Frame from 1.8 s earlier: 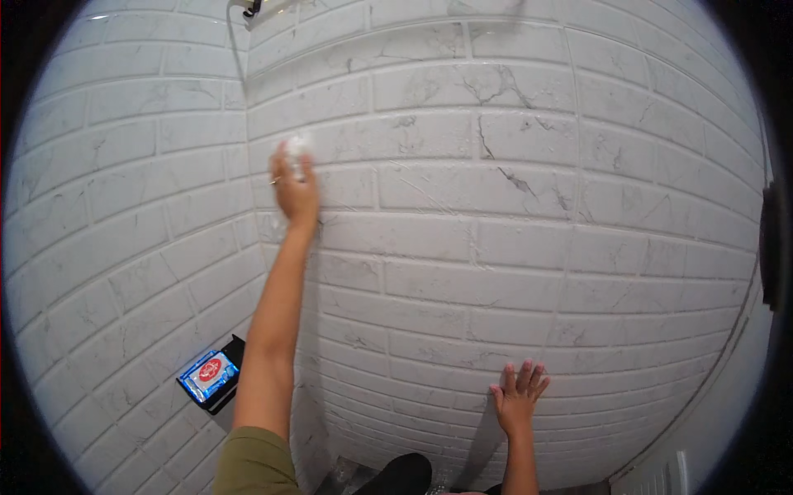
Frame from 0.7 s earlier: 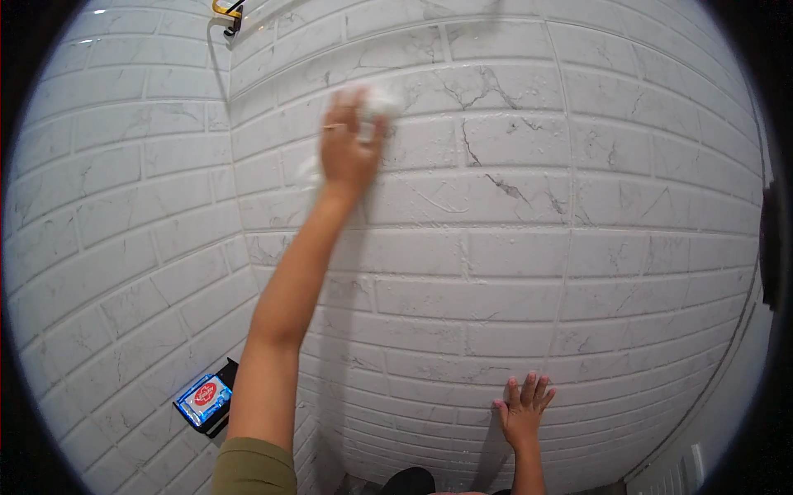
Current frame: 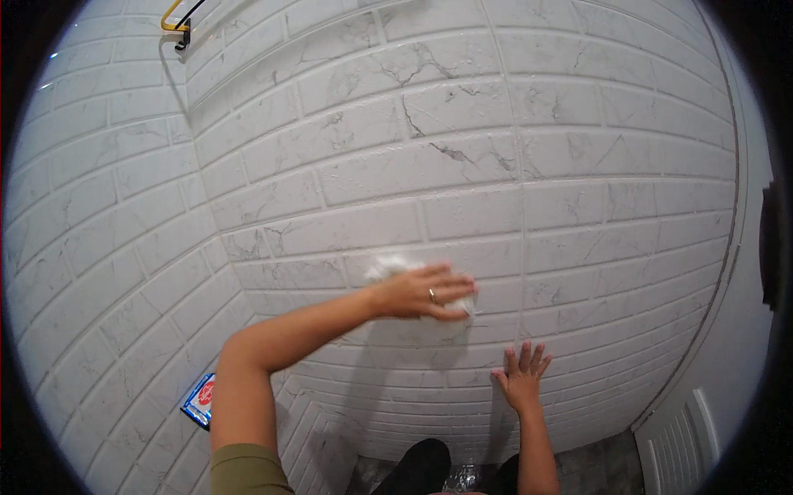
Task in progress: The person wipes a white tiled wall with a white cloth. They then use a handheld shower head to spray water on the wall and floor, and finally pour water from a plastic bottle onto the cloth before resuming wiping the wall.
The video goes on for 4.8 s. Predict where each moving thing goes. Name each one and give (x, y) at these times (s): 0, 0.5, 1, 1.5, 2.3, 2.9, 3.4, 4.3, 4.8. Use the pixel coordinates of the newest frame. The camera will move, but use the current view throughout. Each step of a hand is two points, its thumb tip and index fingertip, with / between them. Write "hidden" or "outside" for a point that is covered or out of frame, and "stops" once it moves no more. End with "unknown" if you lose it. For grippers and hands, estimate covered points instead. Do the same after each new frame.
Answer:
white cloth: (419, 282) (363, 161) (342, 259) (309, 223) (251, 252) (416, 308) (394, 226) (475, 331) (469, 334)
left hand: (441, 306)/(464, 314) (383, 167)/(374, 132) (363, 272)/(383, 273) (327, 231)/(304, 207) (258, 257)/(235, 252) (403, 313)/(408, 282) (357, 318)/(343, 292) (369, 327)/(352, 305) (370, 326)/(353, 305)
right hand: (494, 373)/(506, 349) (500, 376)/(516, 352) (505, 375)/(521, 352) (507, 374)/(521, 352) (506, 373)/(523, 352) (413, 343)/(433, 303) (389, 259)/(374, 235) (474, 339)/(463, 345) (464, 348)/(451, 347)

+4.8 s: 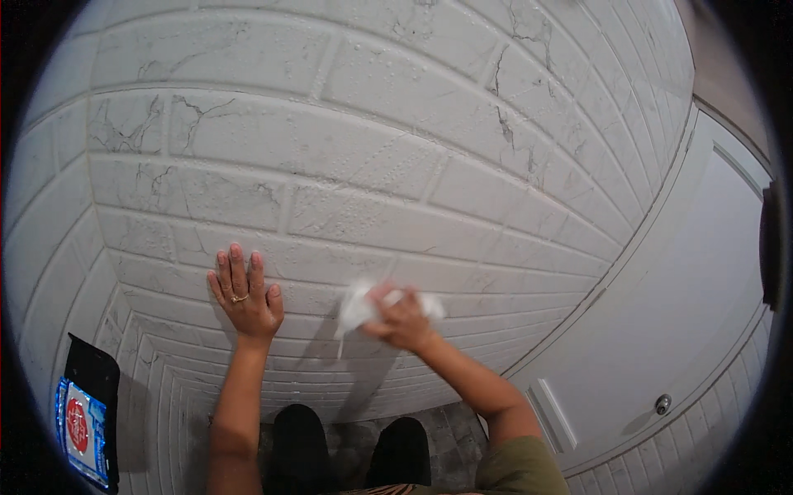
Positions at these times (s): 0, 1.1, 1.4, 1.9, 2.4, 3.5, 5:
white cloth: (382, 306) (536, 114) (311, 211) (532, 88) (484, 135) (431, 135) (245, 242)
left hand: (271, 285)/(254, 252) (270, 287)/(257, 255) (270, 285)/(256, 254) (267, 287)/(254, 255) (263, 294)/(250, 262) (264, 292)/(251, 262) (183, 204)/(169, 148)
right hand: (370, 319)/(364, 319) (492, 134)/(522, 114) (303, 238)/(269, 225) (493, 108)/(521, 75) (459, 164)/(458, 128) (406, 169)/(409, 134) (346, 340)/(378, 302)

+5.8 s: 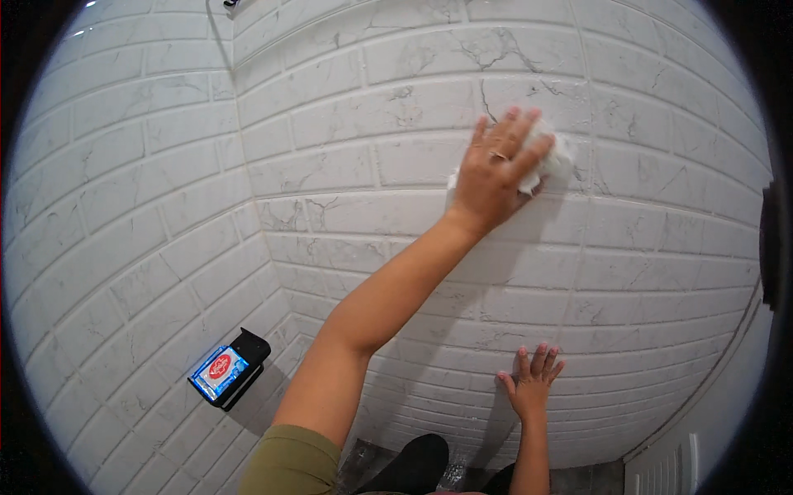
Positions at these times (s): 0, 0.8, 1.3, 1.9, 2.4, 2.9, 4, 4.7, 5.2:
white cloth: (527, 163) (317, 266) (298, 268) (364, 263) (354, 233) (451, 308) (293, 133) (477, 275) (475, 259)
left hand: (534, 172)/(542, 131) (312, 263)/(293, 252) (296, 267)/(279, 258) (374, 274)/(360, 259) (369, 239)/(348, 223) (465, 312)/(483, 307) (303, 124)/(281, 110) (516, 308)/(542, 303) (504, 288)/(531, 278)

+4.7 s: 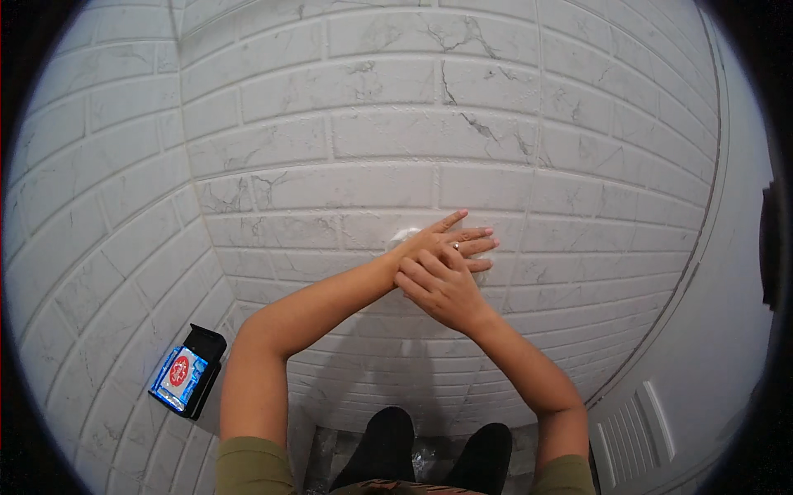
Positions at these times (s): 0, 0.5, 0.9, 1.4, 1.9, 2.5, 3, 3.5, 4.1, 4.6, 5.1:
white cloth: (428, 245) (426, 230) (430, 229) (434, 229) (435, 229) (435, 228) (435, 229) (425, 231) (243, 148) (300, 221) (429, 176)
left hand: (468, 274)/(492, 267) (456, 255)/(481, 245) (455, 254)/(477, 246) (455, 257)/(478, 250) (454, 266)/(479, 253) (451, 268)/(479, 251) (451, 267)/(479, 254) (453, 264)/(481, 248) (255, 147)/(219, 135) (313, 226)/(273, 210) (351, 270)/(358, 214)
right hand: (411, 292)/(400, 277) (385, 263)/(384, 258) (378, 263)/(382, 257) (377, 261)/(383, 255) (372, 259)/(374, 253) (395, 257)/(398, 250) (402, 262)/(404, 253) (405, 263)/(412, 259) (490, 209)/(501, 212) (485, 208)/(494, 212) (428, 191)/(434, 136)

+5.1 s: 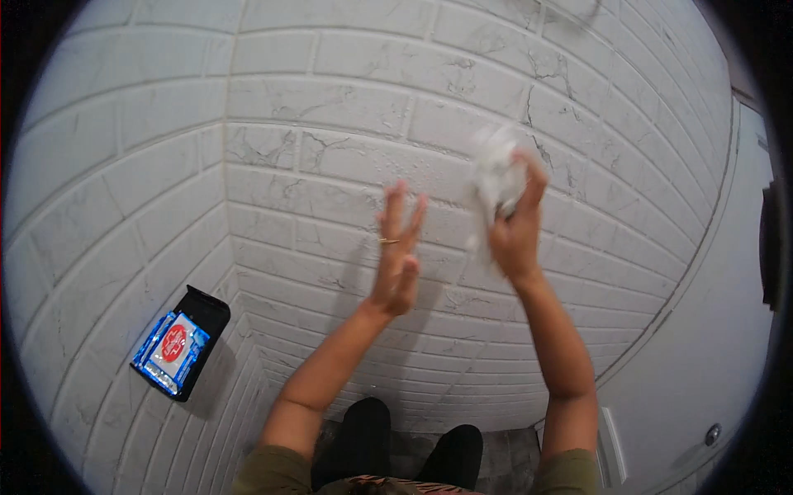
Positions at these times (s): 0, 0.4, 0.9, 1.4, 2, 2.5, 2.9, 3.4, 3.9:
white cloth: (498, 183) (426, 207) (544, 121) (348, 123) (471, 74) (579, 64) (401, 224) (585, 184) (434, 327)
left hand: (408, 257)/(415, 200) (348, 254)/(338, 225) (352, 256)/(345, 227) (349, 256)/(342, 226) (347, 258)/(338, 228) (348, 262)/(340, 231) stops
right hand: (489, 196)/(517, 149) (424, 226)/(415, 202) (537, 139)/(551, 105) (339, 145)/(317, 129) (449, 90)/(449, 60) (560, 65)/(569, 43) (398, 247)/(384, 226) (556, 195)/(571, 175) (436, 330)/(424, 328)

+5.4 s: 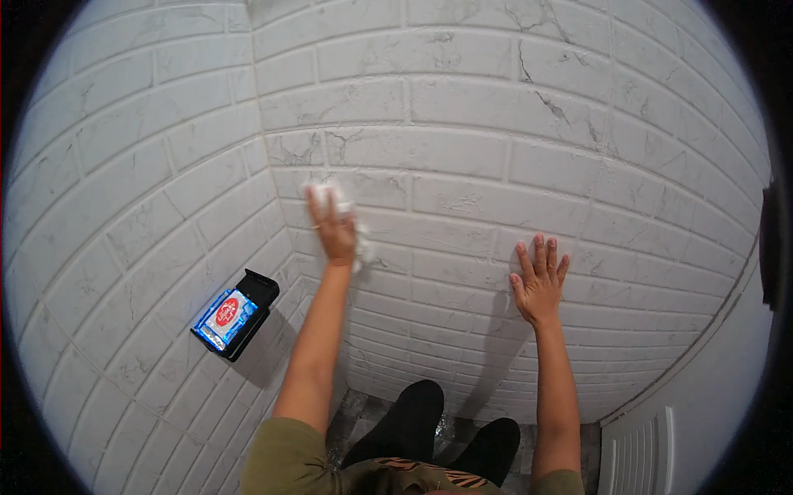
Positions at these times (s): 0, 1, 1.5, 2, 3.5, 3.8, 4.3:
white cloth: (338, 217) (310, 263) (470, 270) (315, 212) (416, 82) (417, 3) outside
left hand: (351, 212)/(332, 191) (331, 257)/(313, 243) (480, 285)/(496, 275) (328, 200)/(304, 187) (429, 91)/(420, 58) (440, 14)/outside outside

